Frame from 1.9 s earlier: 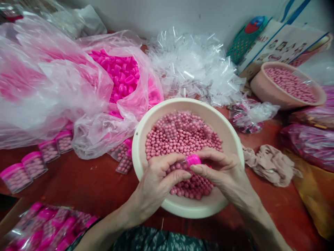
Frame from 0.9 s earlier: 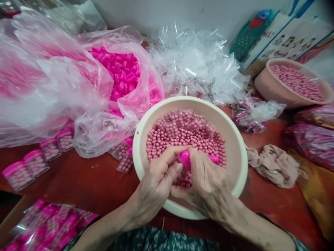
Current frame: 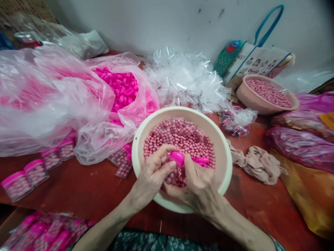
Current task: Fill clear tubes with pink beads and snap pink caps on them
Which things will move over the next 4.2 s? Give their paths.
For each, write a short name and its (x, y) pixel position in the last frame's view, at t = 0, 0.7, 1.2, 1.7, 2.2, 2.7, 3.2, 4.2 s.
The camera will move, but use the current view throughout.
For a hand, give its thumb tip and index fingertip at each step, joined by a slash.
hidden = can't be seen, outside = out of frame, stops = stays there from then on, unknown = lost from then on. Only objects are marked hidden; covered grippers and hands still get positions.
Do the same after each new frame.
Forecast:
clear bead tube with pink cap: (176, 164) (128, 164) hidden hidden hidden hidden hidden hidden
clear tube of pink beads: hidden hidden hidden (191, 129) (193, 155) (182, 159) (181, 161) (186, 166)
pink flip cap: (201, 161) (195, 164) (190, 164) (205, 157) (208, 157) (196, 160) (192, 161) (190, 159)
left hand: (177, 161)/(179, 150) (131, 168)/(132, 157) (135, 155)/(139, 144) (192, 132)/(195, 131) (199, 159)/(195, 156) (191, 165)/(194, 163) (190, 166)/(189, 168) (195, 166)/(191, 169)
right hand: (170, 176)/(177, 161) (205, 162)/(200, 158) (197, 169)/(193, 167) (202, 157)/(198, 157) (214, 156)/(211, 153) (204, 164)/(202, 162) (199, 166)/(196, 167) (200, 158)/(196, 166)

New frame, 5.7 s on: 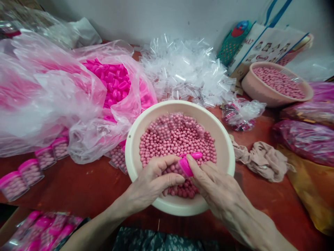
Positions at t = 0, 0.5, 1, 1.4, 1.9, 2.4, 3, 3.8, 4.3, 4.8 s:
clear tube of pink beads: (176, 169) (175, 172) (173, 168) (172, 166) (170, 170) (138, 171) (119, 158) (116, 164) (113, 169) (113, 169)
pink flip cap: (186, 167) (183, 169) (182, 164) (178, 159) (173, 160) (139, 157) (123, 156) (121, 159) (120, 162) (120, 162)
pink flip cap: (195, 155) (195, 155) (195, 155) (195, 155) (195, 155) (195, 155) (188, 161) (184, 159) (180, 156) (178, 156)
left hand: (187, 178)/(187, 176) (185, 179)/(181, 183) (182, 171)/(182, 174) (178, 166)/(180, 145) (176, 163)/(177, 156) (141, 166)/(135, 149) (125, 163)/(123, 152) (126, 174)/(127, 159) (175, 168)/(175, 151) (176, 169)/(176, 156)
right hand: (198, 182)/(187, 159) (199, 185)/(183, 161) (194, 173)/(190, 148) (174, 182)/(176, 157) unknown

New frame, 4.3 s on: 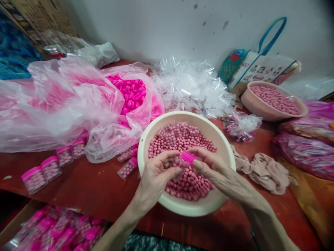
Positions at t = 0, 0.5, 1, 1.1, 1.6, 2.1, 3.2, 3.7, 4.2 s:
clear tube of pink beads: (181, 163) (178, 164) (177, 164) (176, 165) (173, 164) (172, 164) (172, 160) (171, 161) (171, 167)
pink flip cap: (188, 158) (185, 158) (182, 158) (181, 159) (179, 157) (176, 157) (179, 154) (175, 154) (172, 159)
left hand: (183, 169)/(182, 154) (184, 170)/(183, 159) (183, 168)/(185, 159) (182, 168)/(184, 161) (178, 164)/(182, 151) (178, 164)/(178, 150) (178, 159)/(182, 156) (177, 162)/(177, 144) (178, 166)/(179, 155)
right hand: (192, 166)/(184, 160) (199, 167)/(187, 152) (198, 172)/(186, 158) (197, 172)/(185, 159) (172, 175)/(180, 161) (178, 173)/(176, 165) (189, 164)/(190, 147) (170, 178)/(177, 153) (172, 172)/(167, 157)

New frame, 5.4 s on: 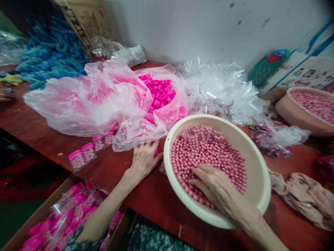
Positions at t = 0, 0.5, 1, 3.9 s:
left hand: (159, 152)/(158, 139) (123, 174)/(119, 164) (141, 185)/(143, 176) (101, 187)/(100, 180)
right hand: (210, 188)/(193, 178) (221, 189)/(197, 179) (227, 184)/(199, 176) (100, 214)/(98, 210)

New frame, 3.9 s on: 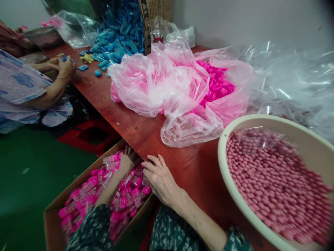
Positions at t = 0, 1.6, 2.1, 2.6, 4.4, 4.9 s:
left hand: (138, 158)/(138, 152) (89, 210)/(85, 197) (153, 143)/(157, 130) (223, 97)/(223, 89) unknown
right hand: (146, 181)/(143, 177) (144, 178)/(142, 179) (149, 188)/(147, 185) (285, 224)/(264, 213) (297, 208)/(268, 186) (280, 194)/(275, 203)

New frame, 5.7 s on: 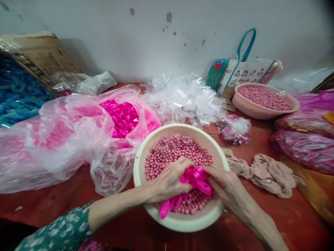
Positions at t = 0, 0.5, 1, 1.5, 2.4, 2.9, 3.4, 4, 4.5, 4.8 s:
bunch of pink flip caps: (188, 185) (186, 181) (179, 190) stops
clear tube of pink beads: hidden hidden hidden hidden (173, 150) (177, 162) (176, 166) (175, 170) (171, 175) (172, 178)
pink flip cap: hidden hidden (193, 159) (193, 159) (190, 154) (187, 158) (184, 163) (182, 160) (179, 169) (181, 175)
left hand: (192, 188)/(196, 175) (188, 178)/(192, 167) (157, 154)/(157, 144) (133, 125)/(131, 119) (173, 155)/(176, 149) (185, 166)/(184, 145) (182, 169)/(183, 144) (180, 164)/(182, 162) (179, 178)/(180, 181) (181, 183)/(179, 186)
right hand: (209, 176)/(199, 176) (211, 177)/(197, 173) (209, 176)/(199, 178) (201, 167)/(196, 157) (194, 155)/(191, 161) (189, 164)/(181, 163) (189, 167)/(179, 159) (183, 165)/(180, 169) (190, 183)/(177, 163) (190, 186)/(176, 167)

